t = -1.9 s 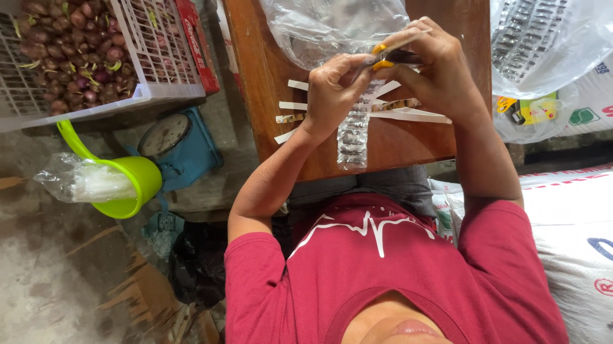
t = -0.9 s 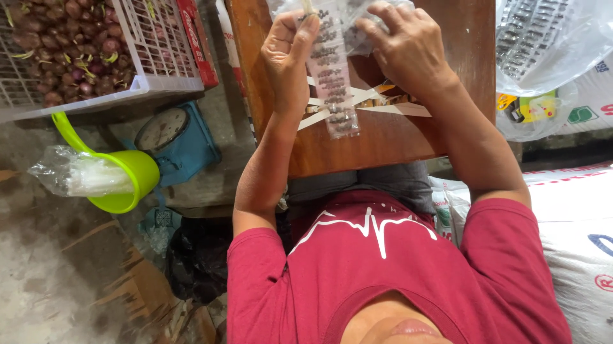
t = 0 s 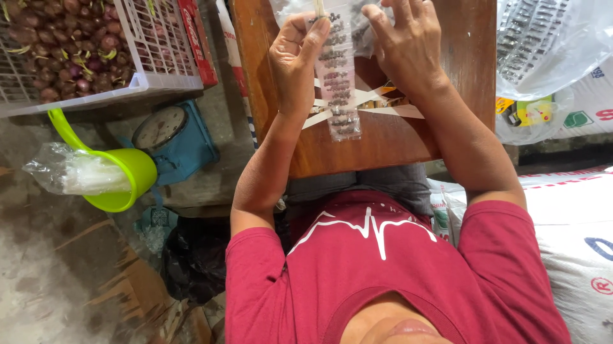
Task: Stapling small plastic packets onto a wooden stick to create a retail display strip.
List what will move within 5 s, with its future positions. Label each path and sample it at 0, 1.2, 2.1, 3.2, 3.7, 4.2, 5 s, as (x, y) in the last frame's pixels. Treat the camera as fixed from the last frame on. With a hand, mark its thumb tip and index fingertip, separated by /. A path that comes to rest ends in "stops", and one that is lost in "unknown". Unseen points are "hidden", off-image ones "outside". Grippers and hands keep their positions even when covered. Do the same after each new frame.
display strip of small packets on a stick: (337, 73) (344, 74) (367, 86) (367, 98) (374, 97) (371, 98) (370, 102)
small clear plastic packet: hidden (381, 35) (387, 38) (409, 34) (395, 41) (393, 42) (390, 45)
left hand: (325, 26)/(324, 25) (336, 33)/(335, 31) (373, 54)/(374, 43) (378, 55)/(377, 51) (388, 57)/(386, 55) (389, 58)/(384, 59) (380, 48)/(382, 48)
right hand: (385, 24)/(369, 8) (390, 17)/(394, 20) (407, 41)/(395, 31) (426, 13)/(433, 22) (397, 22)/(404, 28) (391, 23)/(398, 33) (384, 24)/(396, 36)

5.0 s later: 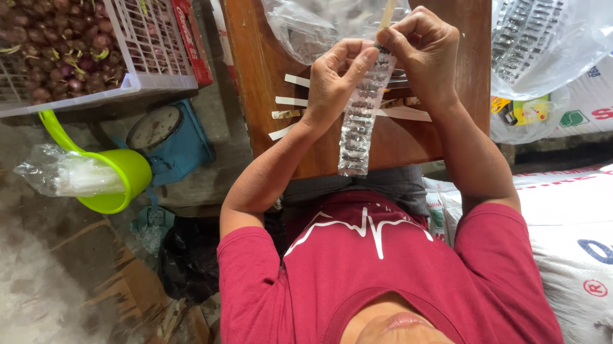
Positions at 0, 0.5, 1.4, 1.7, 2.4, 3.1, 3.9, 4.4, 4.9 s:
display strip of small packets on a stick: (363, 107) (361, 108) (359, 100) (358, 99) (357, 104) (356, 109) (356, 118) stops
black and yellow stapler: (399, 79) (399, 79) (399, 79) (399, 79) (398, 80) (414, 45) (405, 59) stops
small clear plastic packet: (383, 50) (378, 50) (370, 45) (369, 44) (371, 49) (382, 51) hidden hidden hidden
left hand: (373, 53)/(375, 53) (374, 56)/(375, 50) (364, 50)/(366, 46) (363, 49)/(365, 45) (363, 52)/(366, 49) (368, 59)/(372, 52) (378, 64)/(379, 56) stops
right hand: (378, 28)/(390, 41) (373, 32)/(386, 44) (391, 31)/(396, 36) (387, 38)/(394, 43) (394, 88)/(398, 66) (398, 62)/(403, 21) (381, 75)/(387, 51) (381, 75)/(384, 47) (380, 74)/(390, 47)

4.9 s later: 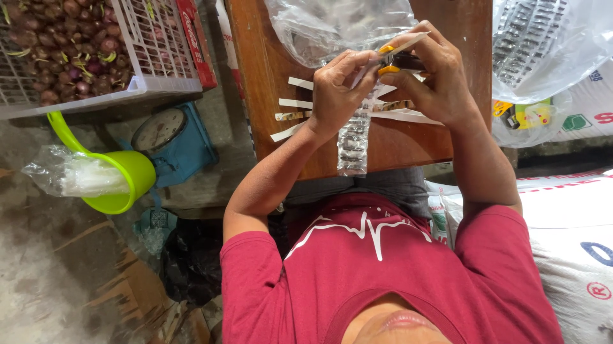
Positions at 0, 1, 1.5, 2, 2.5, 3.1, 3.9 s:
display strip of small packets on a stick: (356, 118) (355, 114) (363, 120) (345, 164) (332, 148) (303, 144) (316, 149)
black and yellow stapler: (402, 61) (435, 61) (448, 71) stops
left hand: (378, 67)/(379, 59) (373, 64)/(372, 60) (370, 73)/(369, 71) (324, 145)/(319, 139) (299, 135)/(294, 136) (263, 136)/(259, 135) (269, 161)/(266, 149)
right hand: (380, 74)/(390, 48) (427, 72)/(431, 46) (399, 110)/(411, 80) (362, 206)/(352, 154) (362, 174)/(349, 138) (351, 141)/(341, 140) (380, 156)/(380, 150)

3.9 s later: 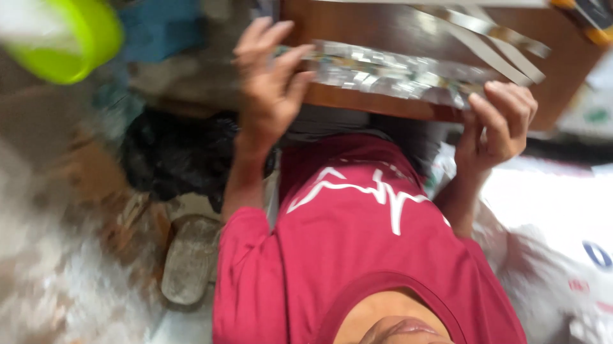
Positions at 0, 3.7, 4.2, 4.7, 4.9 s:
display strip of small packets on a stick: (383, 72) (406, 69) (396, 80) (396, 85) (394, 85)
left hand: (309, 69)/(309, 50) (369, 106)/(375, 60) (359, 108)/(370, 67) (386, 118)/(397, 79) (383, 117)/(395, 80)

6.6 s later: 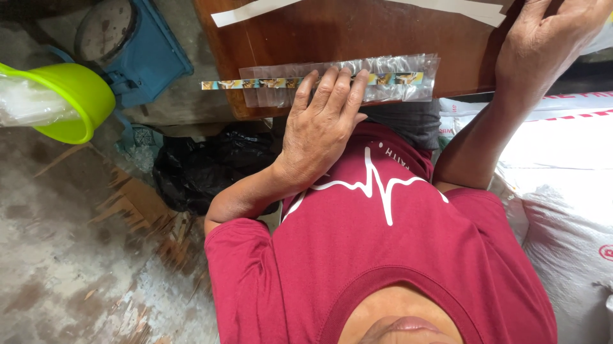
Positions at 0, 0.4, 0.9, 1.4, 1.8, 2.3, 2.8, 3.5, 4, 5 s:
display strip of small packets on a stick: (330, 81) (329, 81) (331, 83) (332, 87) (330, 88) (341, 118) (341, 118) (279, 123) (263, 131) (275, 9)
left hand: (365, 106)/(363, 71) (363, 111)/(359, 68) (367, 117)/(379, 68) (377, 115)/(394, 72) (390, 119)/(410, 79) (443, 304)/(495, 300) (289, 325)/(305, 322) (281, 112)/(279, 105) (235, 97)/(236, 91) outside
right hand: outside/(558, 8) outside outside outside/(560, 16) outside/(562, 9) outside outside (302, 126)/(291, 104) (284, 140)/(262, 137) outside

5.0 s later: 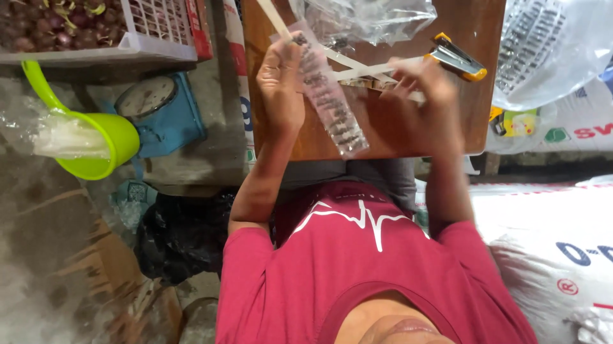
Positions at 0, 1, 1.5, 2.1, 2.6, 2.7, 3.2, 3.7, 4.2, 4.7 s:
display strip of small packets on a stick: (321, 84) (318, 95) (304, 95) (302, 96) (308, 96) (309, 97) (326, 101) (380, 66) (355, 64) (358, 76)
small clear plastic packet: hidden hidden hidden hidden hidden (337, 21) (354, 10) outside (369, 8) (381, 14)
left hand: (294, 51)/(300, 48) (305, 58)/(308, 45) (281, 62)/(285, 61) (287, 58)/(291, 61) (295, 59)/(297, 57) (296, 58)/(298, 58) (320, 58)/(328, 48) (382, 18)/(388, 10) (355, 19)/(365, 11) (360, 22)/(373, 17)
right hand: (399, 89)/(391, 70) (339, 50)/(341, 21) (362, 22)/outside (338, 26)/(341, 14) (313, 37)/outside (318, 33)/outside (361, 11)/(362, 1) outside (388, 21)/outside (388, 33)/outside

